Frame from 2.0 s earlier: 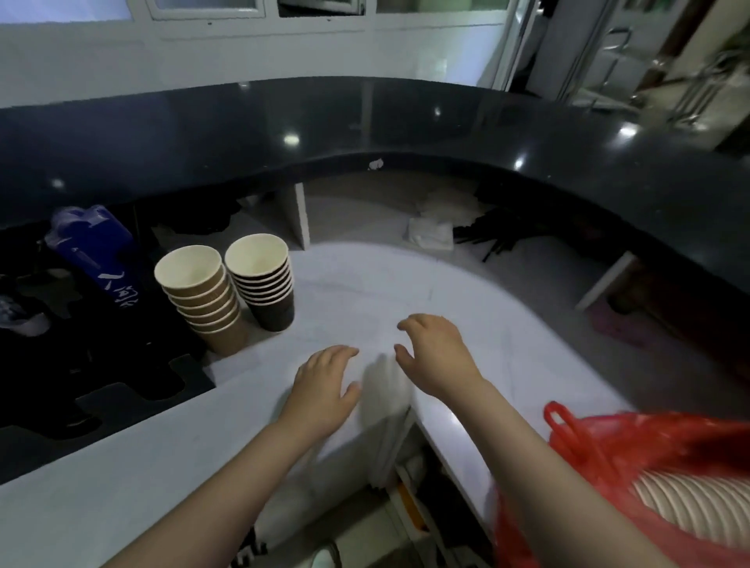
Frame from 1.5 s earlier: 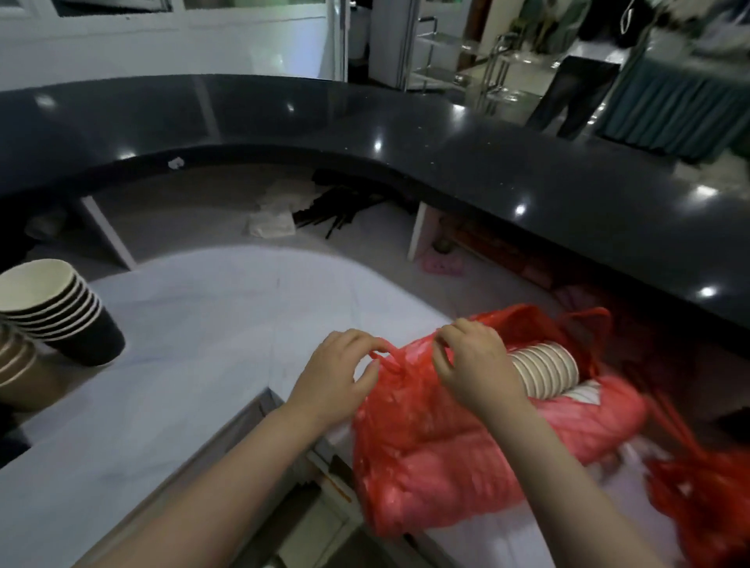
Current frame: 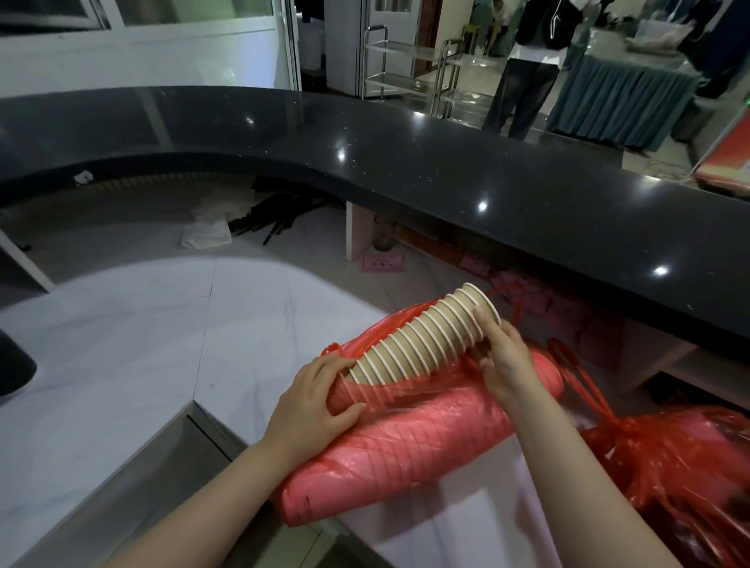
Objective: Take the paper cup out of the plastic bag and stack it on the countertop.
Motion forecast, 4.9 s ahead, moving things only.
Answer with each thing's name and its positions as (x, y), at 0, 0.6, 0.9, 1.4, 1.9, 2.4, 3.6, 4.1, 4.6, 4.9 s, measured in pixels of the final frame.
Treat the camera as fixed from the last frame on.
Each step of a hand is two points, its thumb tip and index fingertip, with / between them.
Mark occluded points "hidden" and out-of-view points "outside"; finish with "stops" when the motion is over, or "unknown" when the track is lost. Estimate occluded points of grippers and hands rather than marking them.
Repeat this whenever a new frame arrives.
tall stack of tan paper cups: (420, 347) (420, 339) (446, 331) (451, 324) (421, 272) (291, 214) (53, 243) outside outside outside
large red plastic bag: (416, 422) (414, 425) (415, 424) (412, 428) (342, 343) stops
left hand: (364, 405)/(353, 360) (361, 399)/(358, 361) (353, 395)/(348, 366) (379, 403)/(375, 335) (373, 379)/(357, 358) (309, 332)/(286, 295) (74, 324)/(48, 313) (84, 345)/(34, 319) (101, 366)/(74, 345) (139, 393)/(143, 372)
right hand: (470, 310)/(478, 312) (427, 321)/(453, 326) (466, 310)/(490, 309) (463, 307)/(490, 296) (413, 258)/(452, 223) (220, 165)/(270, 117) outside outside outside/(11, 177) (116, 293)/(120, 275)

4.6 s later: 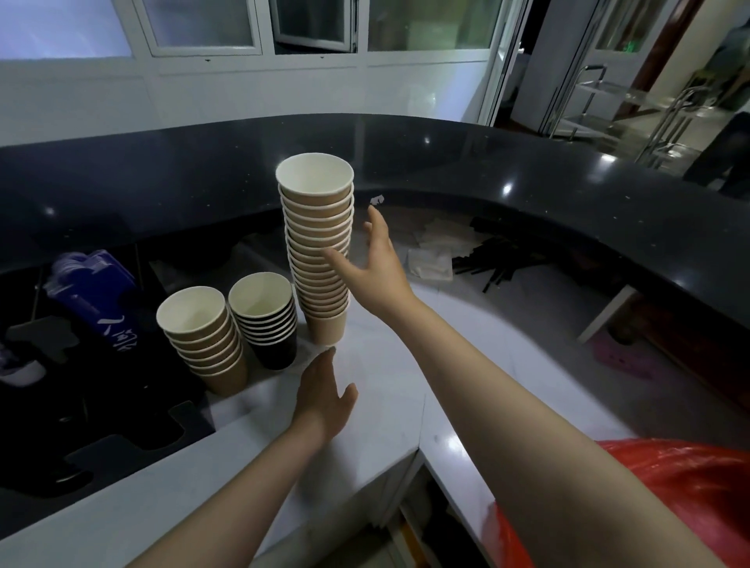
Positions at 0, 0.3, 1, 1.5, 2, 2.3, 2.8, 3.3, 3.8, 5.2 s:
tall stack of white paper cups: outside outside outside outside outside outside outside (585, 518) (584, 521) (693, 531)
large red plastic bag: (668, 498) (668, 498) outside outside outside outside outside (650, 519) (643, 514) (678, 507)
left hand: (351, 378)/(331, 347) (382, 422)/(384, 400) outside/(635, 540) outside outside/(629, 513) (667, 566)/(640, 506) (667, 551)/(656, 526) outside outside/(732, 566) outside
right hand: (326, 250)/(370, 207) (416, 334)/(414, 313) (700, 565)/(694, 553) outside outside outside outside outside outside outside

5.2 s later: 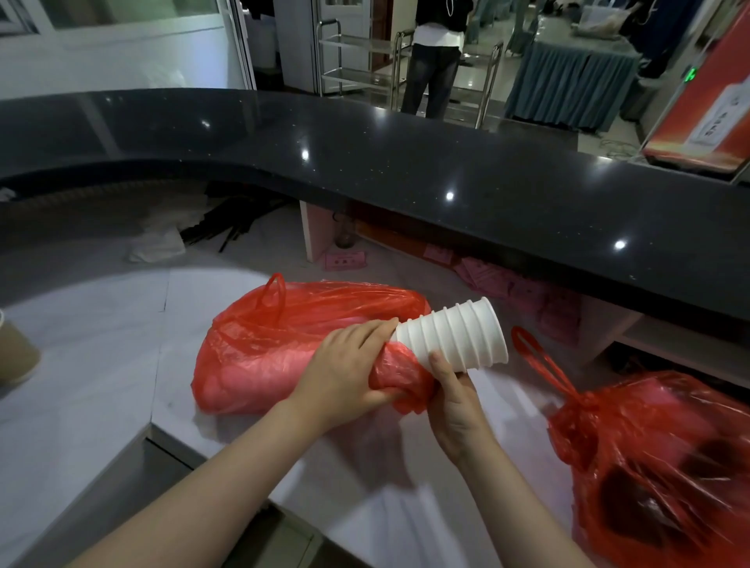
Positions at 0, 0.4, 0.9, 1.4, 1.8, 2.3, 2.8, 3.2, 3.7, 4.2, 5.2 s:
tall stack of white paper cups: (381, 358) (419, 356) (411, 365) (379, 374) (389, 354) (460, 330) (482, 325) (445, 316) (304, 301) (156, 253) outside
large red plastic bag: (305, 348) (319, 355) (310, 358) (304, 358) (304, 352) (323, 350) (357, 364) (370, 344) stops
left hand: (403, 392)/(393, 320) (349, 413)/(351, 344) (333, 422)/(335, 368) (335, 414)/(336, 370) (345, 402)/(340, 353) (301, 422)/(299, 371) (351, 411)/(340, 355) (286, 384)/(253, 313) (184, 399)/(168, 333) (113, 390)/(70, 346) (98, 355)/(45, 320)
right hand: (427, 348)/(420, 337) (484, 334)/(479, 327) (513, 345)/(493, 333) (431, 360)/(427, 352) (402, 354)/(430, 335) (486, 321)/(515, 312) (525, 325)/(537, 316) (482, 311)/(506, 297) (342, 270)/(344, 264) (125, 196)/(182, 196) outside

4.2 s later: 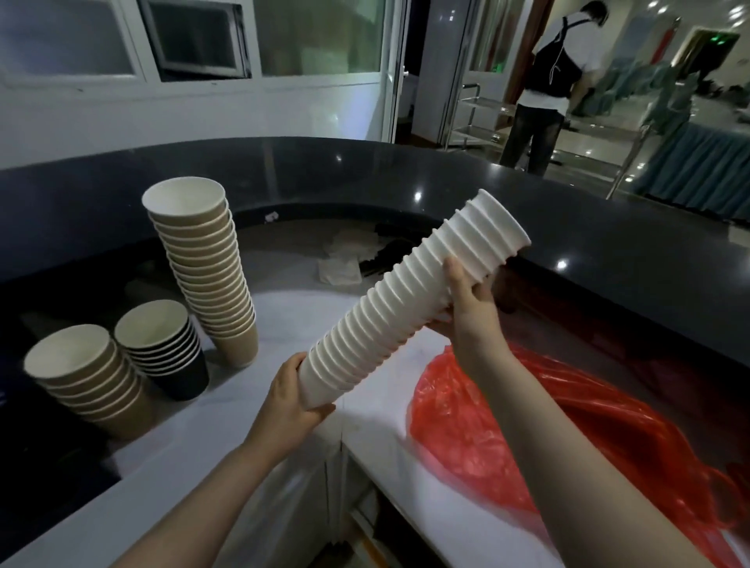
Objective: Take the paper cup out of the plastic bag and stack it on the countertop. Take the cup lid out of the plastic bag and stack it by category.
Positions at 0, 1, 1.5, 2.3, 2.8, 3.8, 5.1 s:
tall stack of white paper cups: (410, 299) (265, 216) (259, 216) (265, 217) stops
large red plastic bag: (562, 439) (562, 439) (562, 439) (562, 439) (562, 439) (674, 485) outside
left hand: (335, 405)/(313, 357) (309, 364)/(279, 323) (307, 359)/(278, 320) (306, 360)/(293, 323) (377, 382)/(375, 355) (633, 529)/(617, 464) outside
right hand: (445, 260)/(451, 258) (231, 181)/(277, 165) (226, 189)/(274, 167) (269, 217)/(309, 193) (421, 368)/(429, 353) outside unknown

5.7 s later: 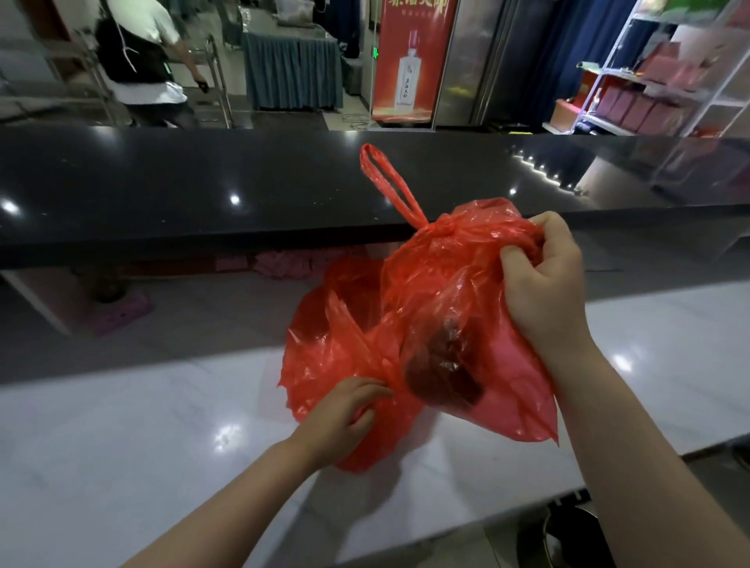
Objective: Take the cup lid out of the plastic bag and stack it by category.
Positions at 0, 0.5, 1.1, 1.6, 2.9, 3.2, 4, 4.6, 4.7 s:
large red plastic bag: (346, 357) (106, 480) (106, 480) (338, 370) (435, 353) stops
knotted red plastic bag of dark lids: (469, 319) (258, 351) (15, 494) (38, 510) (213, 446) (213, 463) (239, 471) (237, 467) (234, 467)
left hand: (370, 407)/(392, 391) (200, 374)/(218, 349) outside (13, 453)/(17, 425) (171, 376)/(162, 344) (223, 372)/(202, 322) (231, 393)/(240, 395) (245, 396)/(248, 397) (241, 394)/(244, 396)
right hand: (508, 242)/(509, 242) (290, 258)/(292, 265) (139, 375)/(144, 375) (276, 429)/(278, 399) (276, 354)/(282, 327) (256, 369)/(252, 355) (269, 345)/(286, 369) (285, 331)/(284, 360) (282, 329)/(280, 359)

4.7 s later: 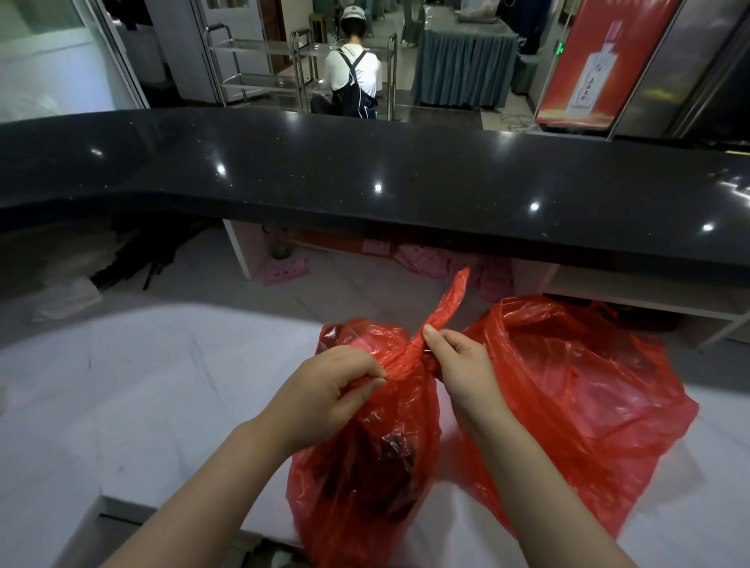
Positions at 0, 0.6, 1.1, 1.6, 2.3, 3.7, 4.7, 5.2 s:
knotted red plastic bag of dark lids: (367, 443) (354, 454) (335, 460) (336, 446) (335, 442) (349, 446) (349, 452) (346, 462)
left hand: (381, 377)/(382, 379) (341, 334)/(353, 346) (349, 334)/(361, 335) (387, 372)/(378, 359) (376, 366)/(384, 375) (369, 348)/(367, 385) (379, 378)/(368, 386) (385, 381)/(386, 369)
right hand: (424, 326)/(415, 353) (394, 391)/(392, 375) (382, 400)/(384, 395) (400, 360)/(399, 359) (387, 373)/(399, 380) (419, 339)/(416, 365) (415, 336)/(407, 341) (400, 380)/(390, 373)

